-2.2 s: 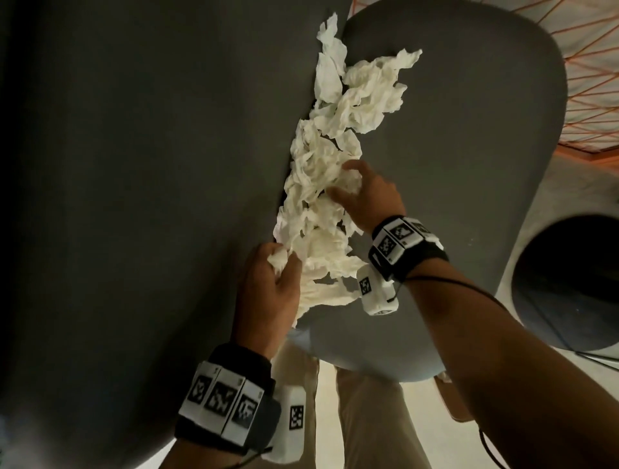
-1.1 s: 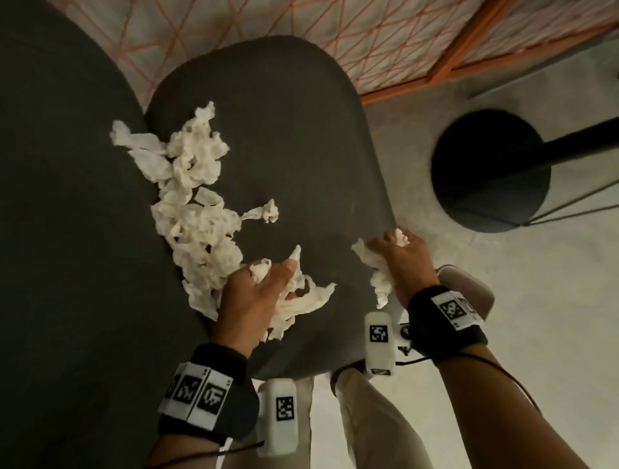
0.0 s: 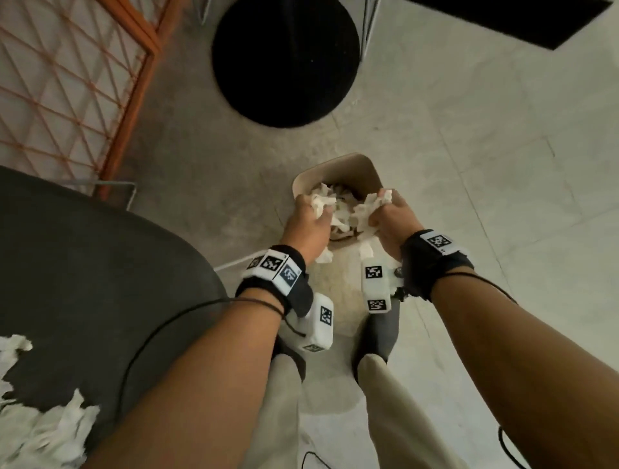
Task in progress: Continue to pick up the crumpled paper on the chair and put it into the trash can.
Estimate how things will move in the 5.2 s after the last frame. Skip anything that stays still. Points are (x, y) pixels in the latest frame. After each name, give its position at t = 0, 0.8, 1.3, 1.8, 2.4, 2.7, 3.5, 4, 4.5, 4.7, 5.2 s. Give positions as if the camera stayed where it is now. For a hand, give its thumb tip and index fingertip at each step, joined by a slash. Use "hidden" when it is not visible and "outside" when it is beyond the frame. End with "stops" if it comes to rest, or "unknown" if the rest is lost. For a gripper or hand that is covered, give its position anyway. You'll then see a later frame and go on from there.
bunch of crumpled white paper: (323, 208) (338, 215) hidden hidden hidden hidden hidden hidden hidden hidden hidden
bunch of crumpled white paper: (369, 211) (350, 212) hidden hidden hidden hidden hidden hidden hidden hidden hidden
bunch of crumpled white paper: hidden hidden (89, 433) (89, 433) (76, 419) outside (115, 411) outside (162, 416) (116, 449) (130, 437)
bunch of crumpled white paper: hidden hidden (70, 420) (70, 420) (70, 420) (70, 420) (55, 338) (70, 395) (70, 390) (55, 372) (74, 343)
left hand: (330, 205)/(317, 200) (337, 224)/(338, 205) (165, 370)/(173, 343) outside outside outside (13, 468)/(9, 460) outside outside outside outside
right hand: (376, 216)/(368, 198) (368, 219)/(355, 209) (238, 312)/(220, 308) (50, 428)/(40, 421) (57, 424)/(41, 421) (27, 389)/outside outside/(2, 353) (9, 441)/(15, 420) (19, 423)/(37, 412) (4, 389)/(2, 389) (22, 367)/(34, 370)

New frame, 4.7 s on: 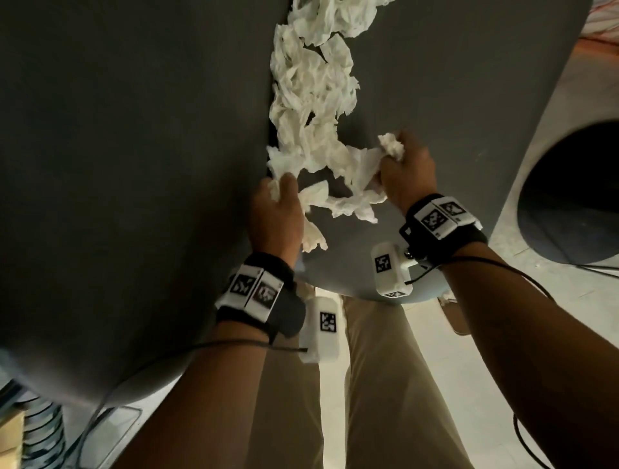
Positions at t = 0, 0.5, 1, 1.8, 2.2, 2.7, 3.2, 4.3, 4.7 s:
bunch of crumpled white paper: (302, 211) (305, 212) (311, 203) (331, 170) (338, 145) (286, 167) (306, 181) (322, 209) (315, 219)
bunch of crumpled white paper: (375, 162) (408, 180) (354, 173) (420, 196) (447, 215) (393, 159) (420, 194) (337, 183) (370, 179)
left hand: (288, 172)/(294, 186) (305, 214)/(298, 202) (318, 210)/(312, 214) (347, 181)/(351, 159) (355, 150)/(347, 154) (316, 170)/(325, 156) (328, 174)/(319, 165) (335, 210)/(319, 200) (308, 233)/(304, 230)
right hand: (390, 159)/(382, 148) (409, 170)/(406, 179) (345, 178)/(358, 161) (440, 174)/(435, 178) (444, 209)/(456, 197) (392, 171)/(404, 144) (424, 189)/(426, 202) (312, 177)/(317, 171) (364, 167)/(359, 170)

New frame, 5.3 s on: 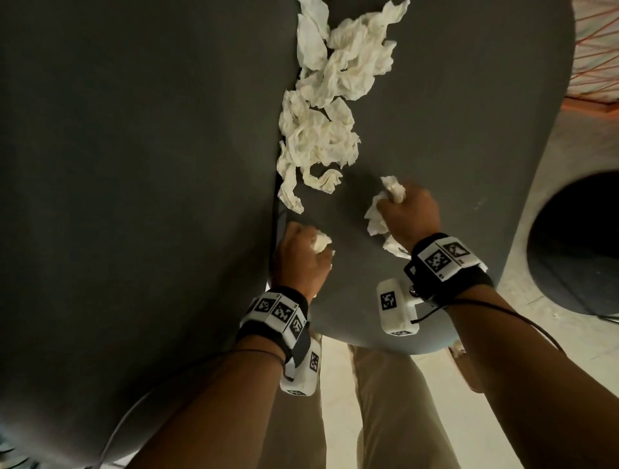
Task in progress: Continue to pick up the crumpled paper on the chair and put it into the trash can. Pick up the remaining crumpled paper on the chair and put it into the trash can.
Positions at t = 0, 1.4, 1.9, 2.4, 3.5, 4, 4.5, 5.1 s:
bunch of crumpled white paper: (318, 244) (333, 248) (446, 339) (493, 423) (511, 373) hidden hidden hidden
bunch of crumpled white paper: (385, 213) (461, 303) (496, 418) (485, 460) (506, 380) hidden hidden hidden
left hand: (329, 248)/(322, 242) (340, 227)/(342, 229) (501, 340)/(461, 334) (499, 431)/(507, 422) (502, 376)/(510, 369) (469, 349)/(493, 349) (340, 176)/(345, 152) outside
right hand: (383, 196)/(383, 198) (460, 282)/(462, 281) (542, 377)/(508, 390) (496, 452)/(496, 445) (498, 393)/(499, 384) (502, 403)/(506, 393) (441, 228)/(437, 220) outside

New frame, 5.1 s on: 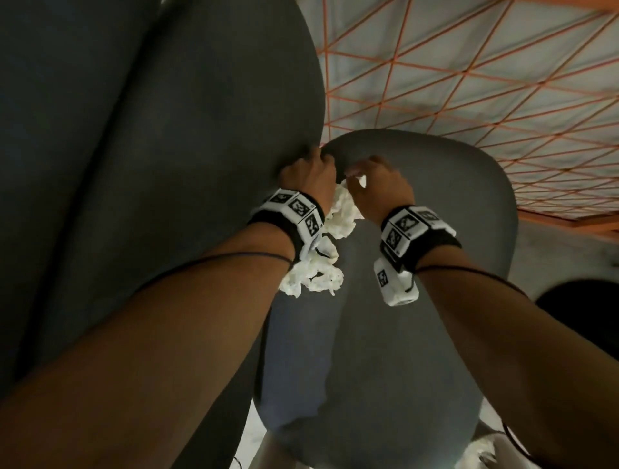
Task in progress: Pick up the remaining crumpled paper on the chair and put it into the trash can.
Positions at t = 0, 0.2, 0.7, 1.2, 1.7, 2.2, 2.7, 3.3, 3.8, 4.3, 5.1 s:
bunch of crumpled white paper: (324, 208) (326, 203) (328, 233) (319, 258) (327, 235) (328, 243) (351, 206) (296, 323) (319, 235) (320, 268) (302, 334)
bunch of crumpled white paper: (348, 201) (343, 200) (380, 237) (374, 246) (377, 215) (418, 268) (374, 248) (393, 296) (356, 262) (353, 235) (344, 295)
left hand: (321, 179)/(324, 161) (317, 182)/(321, 171) (304, 219)/(301, 239) (300, 249)/(309, 245) (318, 215)/(317, 217) (323, 212)/(317, 227) (368, 202)/(346, 196) (285, 299)/(291, 291) (333, 238)/(323, 223) (330, 256)/(329, 257) (301, 293)/(288, 293)
right hand: (350, 178)/(345, 172) (341, 198)/(331, 179) (399, 210)/(392, 227) (394, 213)/(393, 219) (372, 205)/(375, 204) (421, 244)/(423, 242) (367, 245)/(370, 239) (400, 277)/(397, 275) (352, 254)/(345, 234) (355, 227)/(356, 224) (335, 295)/(340, 288)

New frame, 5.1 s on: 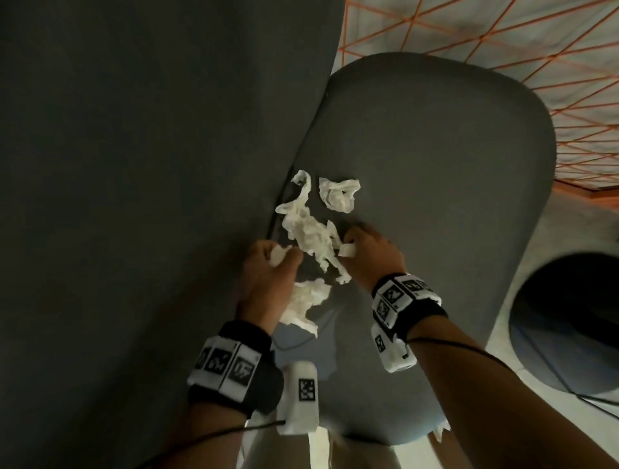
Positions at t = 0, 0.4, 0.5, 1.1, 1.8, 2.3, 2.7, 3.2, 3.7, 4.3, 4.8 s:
bunch of crumpled white paper: (298, 290) (327, 287) (331, 296) (302, 285) (293, 281) (338, 346) (433, 461) outside outside (450, 419) (450, 418)
bunch of crumpled white paper: (346, 251) (377, 238) (376, 219) (382, 222) (366, 263) (418, 389) outside outside outside (466, 439) (456, 434)
left hand: (300, 245)/(285, 244) (340, 264)/(334, 279) (335, 269)/(335, 283) (302, 246)/(292, 249) (294, 260)/(295, 265) (348, 325)/(369, 316) (502, 468)/outside outside outside (449, 428)/(460, 420) outside
right hand: (336, 251)/(342, 244) (375, 227)/(374, 218) (369, 207)/(372, 200) (377, 213)/(378, 204) (364, 276)/(368, 270) (451, 340)/(430, 355) (435, 457)/(426, 440) outside outside (461, 452)/(468, 437) outside

